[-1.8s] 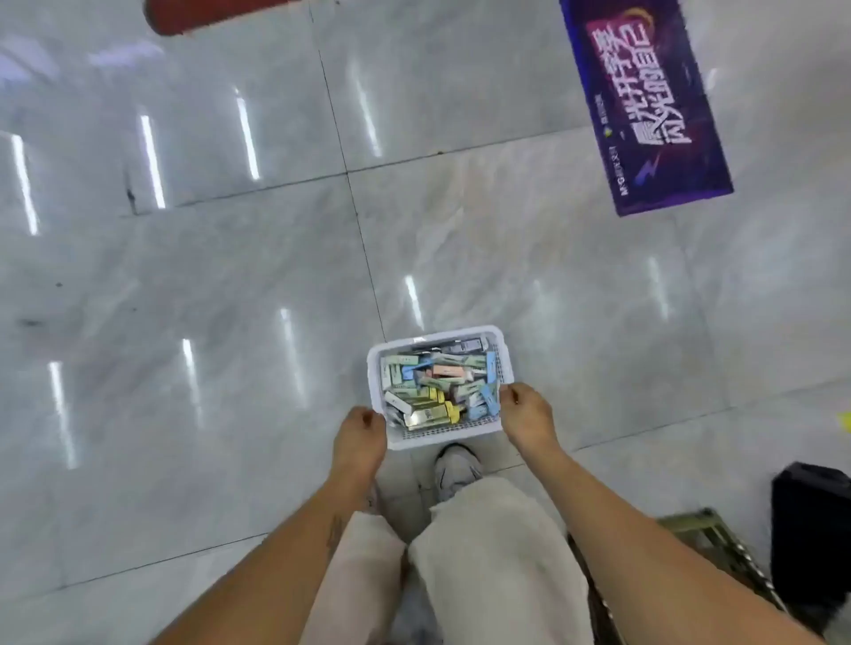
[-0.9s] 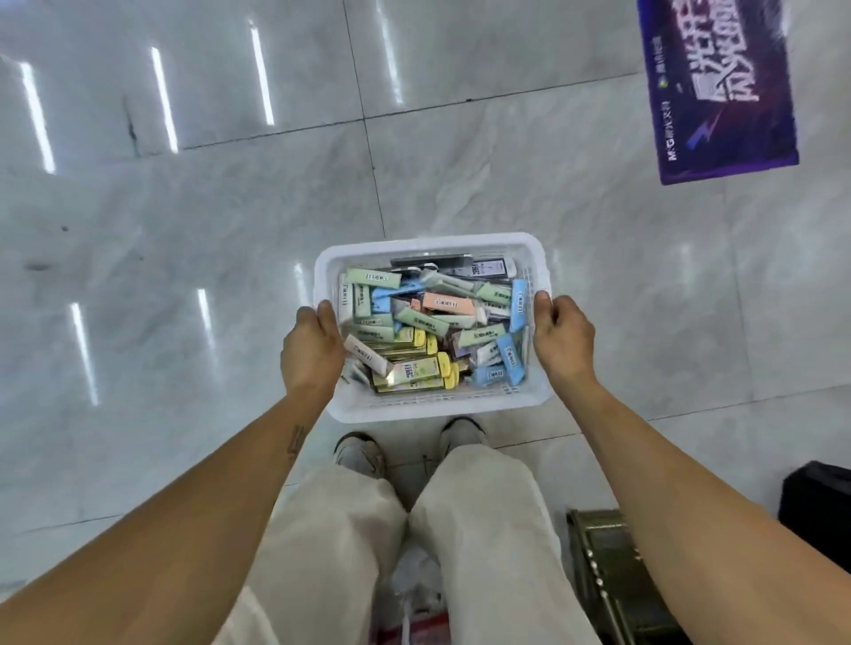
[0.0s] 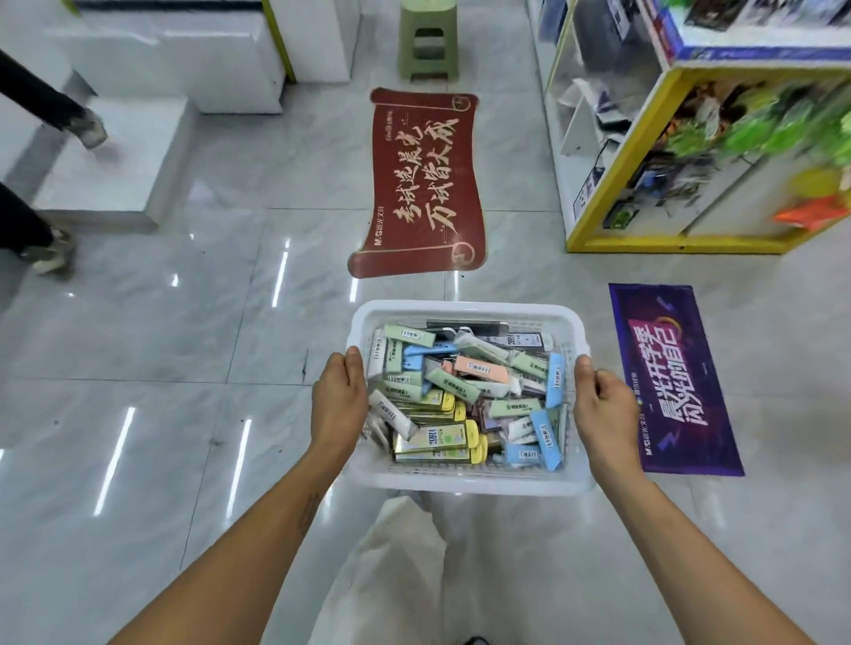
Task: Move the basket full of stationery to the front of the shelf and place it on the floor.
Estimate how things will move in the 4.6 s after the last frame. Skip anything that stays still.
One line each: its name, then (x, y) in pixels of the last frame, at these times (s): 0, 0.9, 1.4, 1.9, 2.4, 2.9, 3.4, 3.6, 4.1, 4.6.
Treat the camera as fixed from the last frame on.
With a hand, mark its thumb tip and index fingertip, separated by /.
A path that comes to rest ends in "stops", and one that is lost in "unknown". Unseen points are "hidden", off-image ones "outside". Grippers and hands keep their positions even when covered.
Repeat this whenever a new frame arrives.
white plastic basket of stationery: (467, 398) (457, 56) outside outside outside outside outside outside outside (514, 21)
left hand: (351, 347)/(360, 378) outside/(382, 8) outside outside outside outside outside outside outside outside
right hand: (584, 357)/(582, 402) outside/(532, 30) outside outside outside outside outside outside outside (530, 21)/(520, 32)

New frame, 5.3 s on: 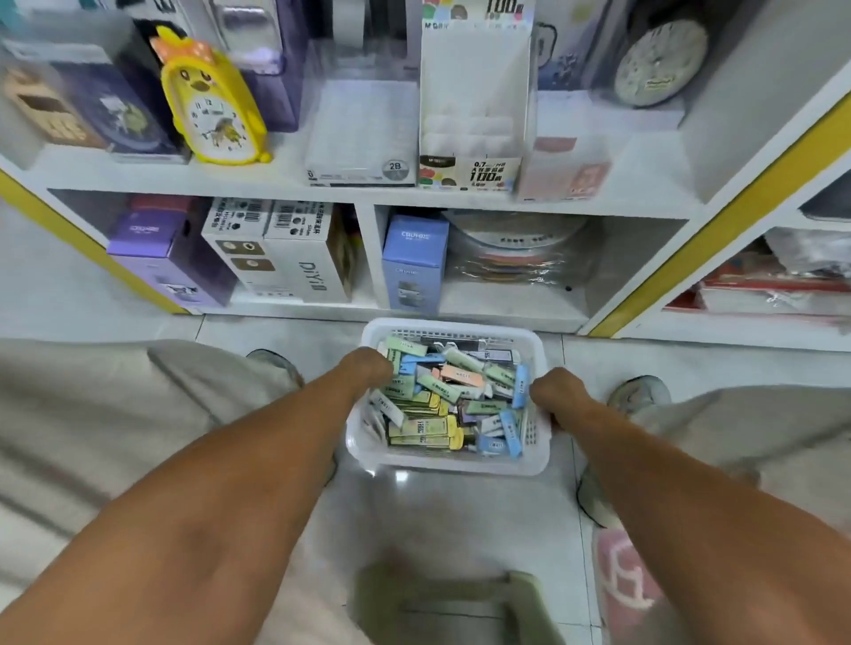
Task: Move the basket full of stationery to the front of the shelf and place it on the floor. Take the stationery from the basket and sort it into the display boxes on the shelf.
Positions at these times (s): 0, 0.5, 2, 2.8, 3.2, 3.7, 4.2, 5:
bunch of lead refill cases and small pastel packs: hidden hidden (490, 412) (479, 379) (462, 338) (463, 196) (415, 22) (373, 42)
lead refill case with pale cap: hidden hidden hidden hidden (457, 399) (505, 289) (535, 60) (446, 70)
small pastel green refill pack: hidden hidden hidden hidden hidden (483, 215) (438, 12) (396, 48)
small pastel pink refill pack: hidden hidden hidden hidden hidden (432, 283) (409, 129) (361, 140)
small white refill pack: hidden hidden hidden hidden hidden (422, 257) (393, 87) (349, 102)
left hand: (384, 372)/(386, 377) (393, 394)/(379, 372) (479, 436)/(494, 400) (461, 402)/(469, 383) (466, 367)/(462, 347) (502, 232)/(501, 202) (461, 34)/(457, 19) (418, 68)/(412, 48)
right hand: (535, 391)/(537, 395) (529, 408)/(531, 415) (529, 391)/(534, 381) (521, 388)/(530, 381) (500, 381)/(490, 369) (503, 280)/(491, 219) (550, 6)/outside (465, 38)/(454, 38)

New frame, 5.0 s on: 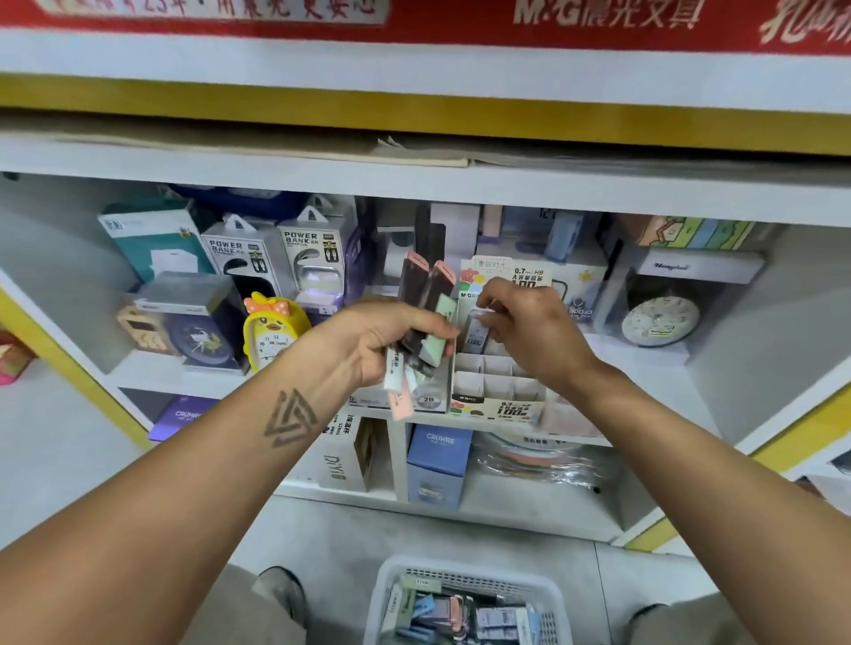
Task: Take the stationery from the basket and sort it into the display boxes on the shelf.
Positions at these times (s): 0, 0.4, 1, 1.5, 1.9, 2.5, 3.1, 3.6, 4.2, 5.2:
bunch of lead refill cases and small pastel packs: (419, 326) (433, 328) (414, 306) (363, 306) (318, 307) (282, 316) (304, 312) (442, 331) (436, 318) (434, 325)
small pastel green refill pack: (437, 331) (459, 333) (489, 323) (466, 329) (408, 332) (361, 359) (351, 381) hidden hidden hidden
dark lead refill case with pink cap: hidden hidden hidden hidden hidden hidden (321, 275) (471, 299) (521, 333) (499, 335)
small pastel pink refill pack: (402, 399) (419, 403) (404, 379) (354, 380) (310, 383) (270, 389) (296, 388) (425, 404) (429, 379) (422, 391)
small white refill pack: (395, 368) (411, 370) (392, 346) (342, 347) (297, 351) (261, 357) (284, 355) (415, 371) (415, 346) (409, 360)
left hand: (455, 345)/(451, 332) (481, 342)/(482, 333) (450, 314)/(446, 316) (400, 314)/(396, 315) (354, 318)/(352, 319) (320, 325)/(314, 327) (342, 323)/(336, 324) (492, 334)/(491, 337) (469, 288)/(467, 309) (469, 300)/(469, 319)
right hand: (492, 311)/(483, 309) (463, 305)/(466, 318) (489, 310)/(489, 309) (491, 316)/(481, 310) (430, 319)/(421, 310) (371, 338)/(362, 334) (369, 346)/(351, 339) (461, 282)/(481, 290) (517, 299)/(534, 298) (518, 315)/(514, 318)

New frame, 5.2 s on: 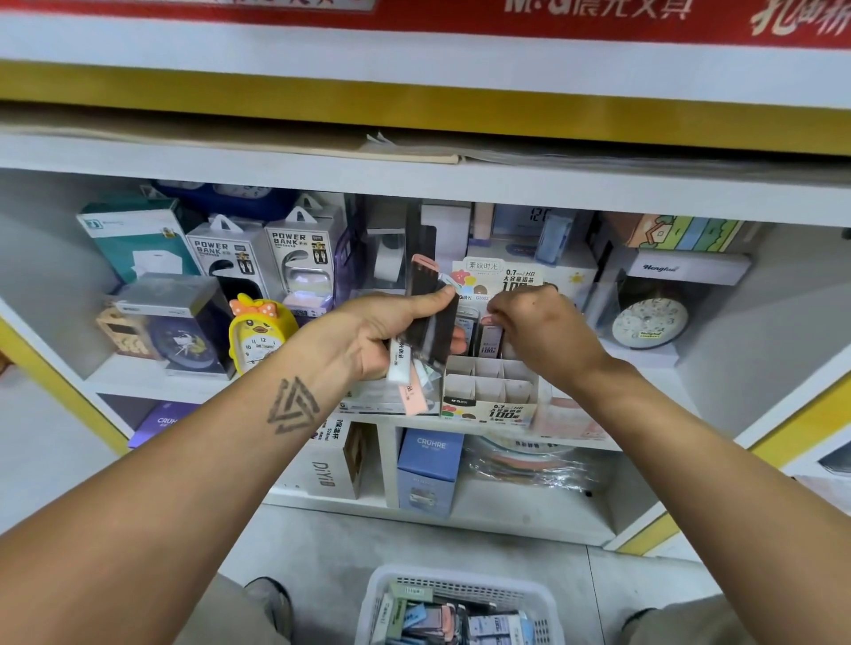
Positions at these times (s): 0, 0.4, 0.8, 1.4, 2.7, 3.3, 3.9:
bunch of lead refill cases and small pastel packs: (424, 326) (434, 330) (408, 319) (408, 320) (436, 343) (441, 344) (406, 306)
dark lead refill case with pink cap: hidden (454, 321) (490, 342) (487, 335) hidden hidden hidden
dark lead refill case with pink cap: hidden (432, 301) (404, 295) (406, 293) (512, 321) (493, 327) hidden
small pastel pink refill pack: (412, 394) (419, 399) (397, 390) (393, 394) (416, 404) (422, 407) (417, 367)
small white refill pack: (399, 362) (405, 367) (383, 358) (379, 363) (411, 364) (415, 365) (393, 330)
left hand: (460, 301)/(460, 320) (466, 305)/(471, 326) (441, 308)/(435, 321) (442, 311)/(437, 323) (460, 309)/(465, 335) (465, 310)/(468, 337) (409, 267)/(425, 297)
right hand: (509, 316)/(506, 320) (462, 300)/(465, 302) (484, 309)/(493, 300) (475, 306)/(475, 302) (516, 310)/(524, 299) (489, 303)/(489, 300) (415, 359)/(419, 340)

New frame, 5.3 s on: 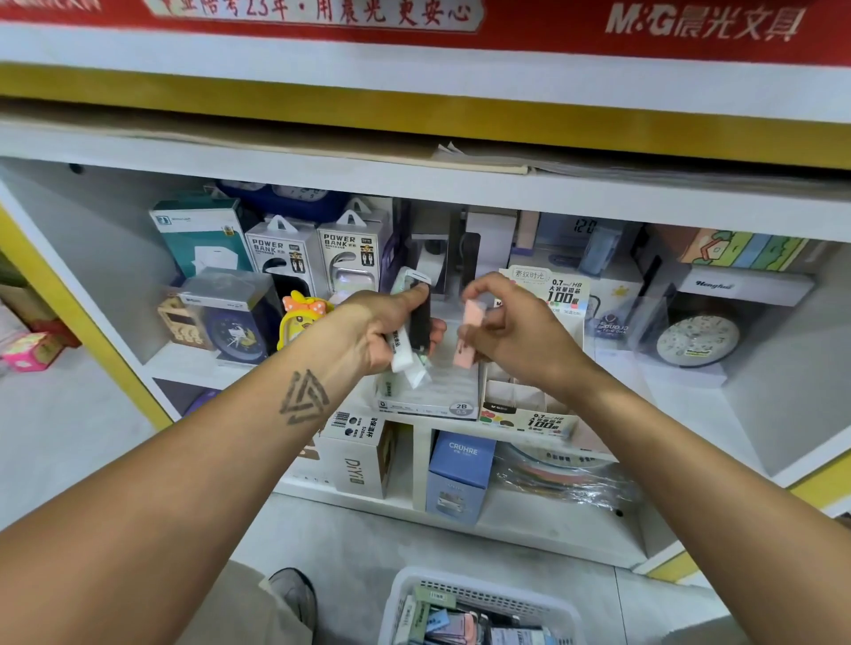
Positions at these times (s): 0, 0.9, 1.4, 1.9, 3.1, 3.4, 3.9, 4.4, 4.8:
bunch of lead refill cases and small pastel packs: (415, 319) (398, 319) (408, 312) (440, 297) (381, 306) (366, 305) (359, 307) stops
small pastel pink refill pack: (468, 334) (465, 375) (462, 392) stops
small white refill pack: (415, 372) (401, 371) (416, 364) (455, 352) (454, 347) (440, 374) (437, 379) (410, 379) (413, 387)
small white refill pack: (400, 347) (382, 348) (393, 343) (429, 329) (372, 330) (359, 335) (351, 337) (346, 338) (354, 336)
small pastel green refill pack: hidden hidden hidden hidden (395, 334) (384, 338) (376, 342) stops
left hand: (431, 290)/(436, 312) (414, 287)/(417, 310) (423, 278)/(430, 300) (435, 256)/(457, 284) (379, 268)/(394, 290) (366, 269)/(382, 292) stops
right hand: (461, 329)/(458, 305) (469, 366)/(467, 359) (463, 362)/(452, 368) (461, 365)/(466, 341) (471, 340)/(462, 324) (451, 363)/(447, 353) (441, 361)/(437, 356) (413, 363)/(411, 357) (414, 374)/(408, 375)

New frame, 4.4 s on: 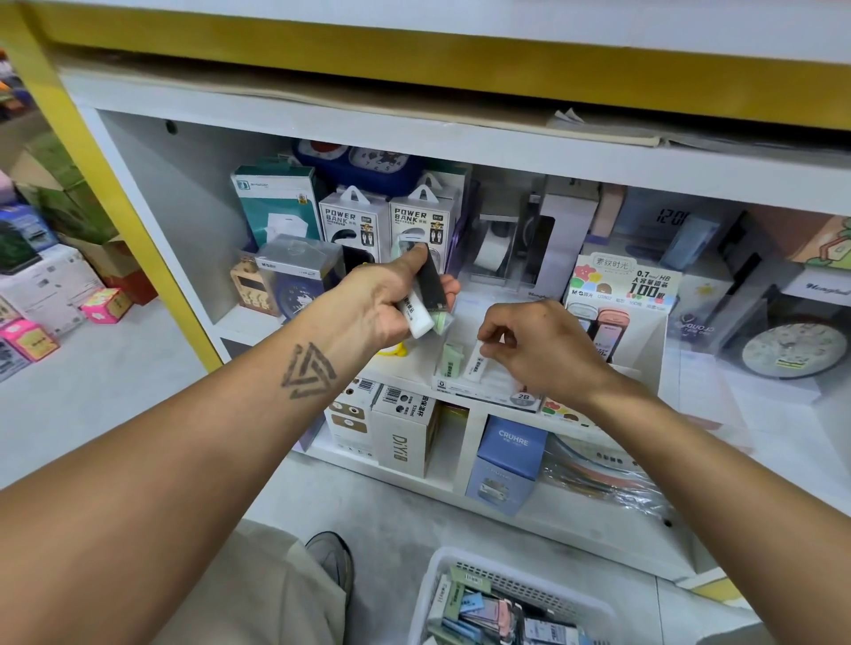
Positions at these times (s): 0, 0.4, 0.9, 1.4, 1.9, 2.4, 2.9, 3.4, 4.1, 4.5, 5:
bunch of lead refill cases and small pastel packs: (427, 286) (432, 282) (455, 274) (434, 274) (428, 279) (431, 285) (469, 275) (427, 269) (412, 286) stops
small white refill pack: (416, 314) (424, 313) (461, 327) (512, 316) (491, 339) (489, 347) (485, 349) (481, 351) hidden hidden hidden
small pastel green refill pack: (441, 321) (448, 320) (447, 318) (446, 315) (437, 320) (441, 328) (470, 321) (489, 316) (463, 332) (459, 336) (454, 340)
left hand: (432, 249)/(446, 273) (437, 245)/(451, 271) (455, 241)/(470, 267) (434, 239)/(452, 265) (431, 244)/(444, 269) (438, 252)/(449, 276) (472, 241)/(502, 270) (425, 232)/(449, 254) (423, 255)/(438, 282) stops
right hand: (481, 346)/(480, 340) (480, 357)/(474, 357) (467, 333)/(478, 313) (511, 313)/(510, 275) (501, 321)/(489, 309) (492, 342)/(489, 335) (486, 329)/(488, 318) (515, 305)/(512, 300) (475, 330)/(462, 317) (470, 328)/(458, 324) (461, 329)/(448, 328)

